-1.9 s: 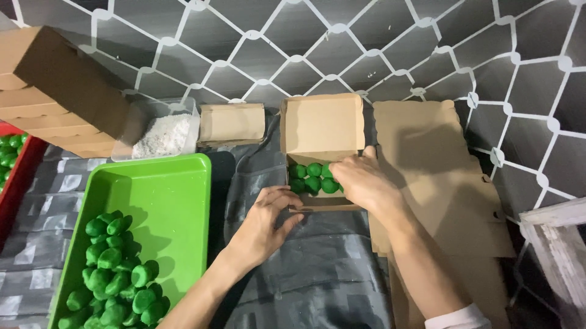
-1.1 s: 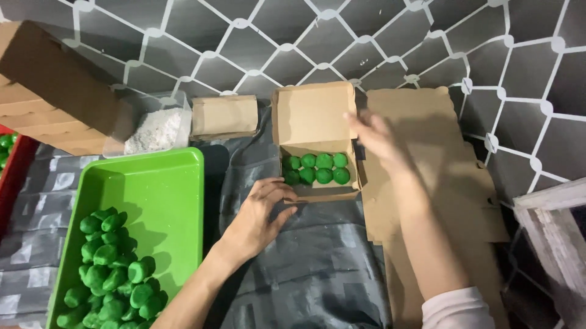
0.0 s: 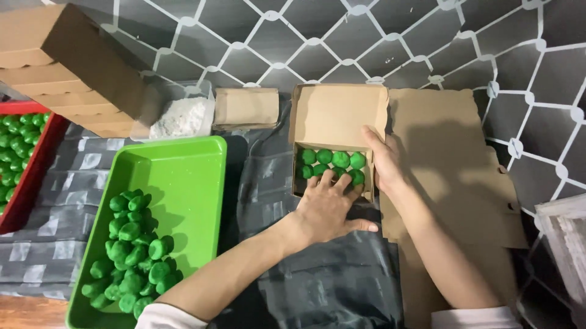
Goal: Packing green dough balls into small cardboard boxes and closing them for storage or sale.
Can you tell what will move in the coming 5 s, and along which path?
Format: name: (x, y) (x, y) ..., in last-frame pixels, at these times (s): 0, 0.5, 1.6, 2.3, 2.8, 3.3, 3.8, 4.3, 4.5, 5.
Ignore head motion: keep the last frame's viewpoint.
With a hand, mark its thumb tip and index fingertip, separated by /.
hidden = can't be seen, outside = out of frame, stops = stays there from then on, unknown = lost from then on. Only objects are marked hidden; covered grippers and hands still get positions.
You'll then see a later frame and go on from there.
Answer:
pinch of white shredded coconut: hidden hidden hidden (172, 103) (334, 169) (364, 193) (361, 192) (352, 192) stops
left hand: (376, 230)/(359, 191) (291, 126)/(290, 125) (184, 105)/(181, 97) (172, 104)/(174, 96) (311, 185)/(321, 175) (352, 199)/(354, 196) (335, 192)/(341, 199) (301, 192)/(310, 195) (304, 192)/(310, 194) (305, 184)/(313, 194)
right hand: (359, 118)/(358, 129) (355, 116)/(363, 127) (356, 118)/(361, 127) (359, 120)/(360, 125) (355, 123)/(355, 129) (352, 125)/(357, 131) (349, 121)/(360, 127) (349, 122)/(351, 127) (349, 123)/(358, 129) (344, 120)/(355, 127)

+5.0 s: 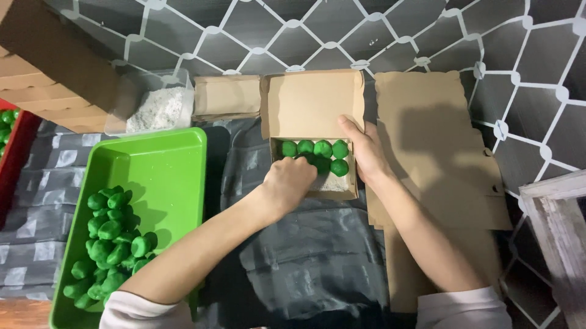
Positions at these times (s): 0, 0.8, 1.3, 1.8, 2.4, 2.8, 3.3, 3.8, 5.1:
pinch of white shredded coconut: hidden hidden hidden hidden hidden hidden hidden (151, 92) (331, 175)
left hand: (291, 174)/(300, 184) (297, 175)/(304, 182) (316, 184)/(324, 189) (314, 188)/(324, 180) (155, 100)/(158, 95) (158, 99)/(150, 91) (177, 103)/(183, 100) (150, 90)/(147, 84) (324, 173)/(342, 171)

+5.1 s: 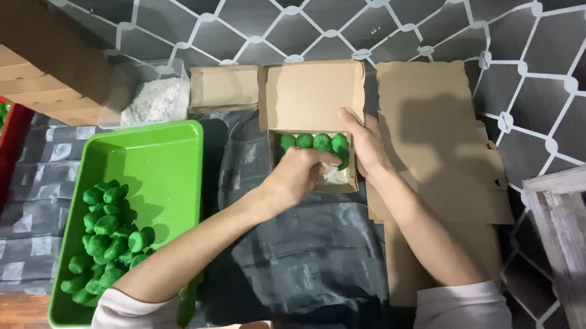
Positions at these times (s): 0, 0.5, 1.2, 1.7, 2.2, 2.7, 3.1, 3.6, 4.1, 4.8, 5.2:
pinch of white shredded coconut: (331, 170) (330, 172) (343, 177) (329, 177) (325, 176) (315, 175) (311, 177) hidden hidden hidden hidden
left hand: (323, 168)/(341, 166) (336, 176)/(340, 171) (338, 173)/(340, 179) (315, 174)/(320, 181) (309, 174)/(320, 179) (305, 172)/(312, 177) (298, 176)/(305, 177) (284, 185)/(297, 182) (282, 177)/(292, 182) (291, 167)/(299, 179) (296, 174)/(295, 185)
right hand: (333, 106)/(349, 110) (328, 101)/(340, 106) (332, 106)/(344, 111) (328, 101)/(339, 107) (331, 105)/(337, 112) (334, 109)/(339, 117) (336, 109)/(341, 117) (334, 108)/(338, 120) (335, 106)/(338, 118) (329, 106)/(334, 117) (338, 114)/(342, 122)

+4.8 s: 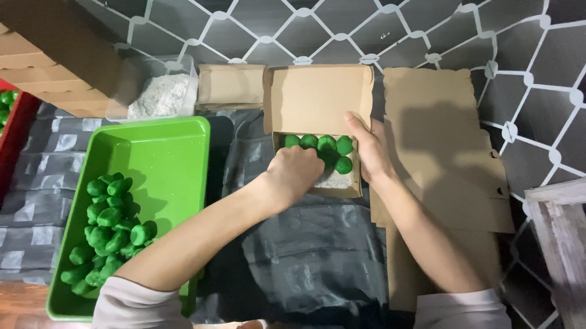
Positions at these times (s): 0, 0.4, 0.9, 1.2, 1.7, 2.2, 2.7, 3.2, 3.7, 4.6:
left hand: (295, 166)/(303, 179) (299, 174)/(298, 185) (315, 170)/(323, 177) (342, 182)/(346, 180) (303, 182)/(315, 183) (307, 179)/(316, 180) (328, 188)/(342, 194) (287, 181)/(296, 182) (282, 178)/(290, 184) (329, 181)/(339, 187)
right hand: (337, 107)/(341, 118) (344, 116)/(347, 124) (339, 109)/(343, 119) (341, 119)/(344, 128) (335, 111)/(339, 121) (336, 109)/(340, 119) (333, 106)/(339, 119) (339, 118)/(342, 125) (331, 102)/(340, 110) (332, 106)/(341, 114)

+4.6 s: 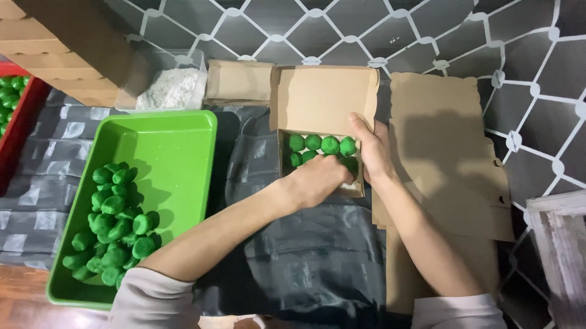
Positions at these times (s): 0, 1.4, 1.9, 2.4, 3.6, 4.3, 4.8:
left hand: (332, 181)/(342, 188) (155, 74)/(156, 71) (168, 88)/(167, 82) (165, 68)/(170, 70) (286, 176)/(302, 181) (302, 172)/(313, 179) (331, 185)/(335, 185)
right hand: (339, 107)/(348, 115) (353, 115)/(348, 106) (346, 105)/(347, 115) (349, 108)/(349, 117) (339, 109)/(345, 120) (348, 121)/(349, 135) (344, 118)/(348, 132)

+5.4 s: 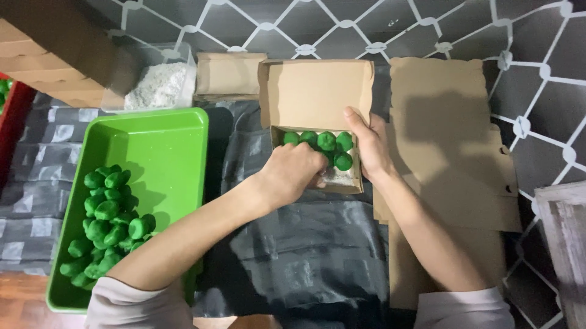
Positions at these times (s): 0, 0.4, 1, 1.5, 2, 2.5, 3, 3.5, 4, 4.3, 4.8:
small cardboard box with hinged lid: (317, 128) (318, 127) (317, 127) (319, 127) (316, 127) (323, 125) (319, 127) (319, 125) (317, 125) (318, 127) (322, 148)
left hand: (311, 175)/(311, 173) (314, 175)/(318, 177) (299, 166)/(307, 169) (286, 166)/(292, 161) (150, 75)/(154, 74) (148, 78)/(156, 68) (144, 69)/(142, 49) (155, 66)/(157, 65) (251, 113)/(244, 100) (280, 130)/(269, 109) (271, 138)/(275, 125)
right hand: (331, 100)/(336, 117) (338, 105)/(340, 123) (333, 102)/(337, 118) (331, 100)/(335, 113) (334, 101)/(335, 115) (355, 97)/(371, 83) (353, 108)/(360, 84) (354, 113)/(358, 97) (357, 116)/(356, 98) (360, 113)/(359, 100) (373, 136)/(360, 117)

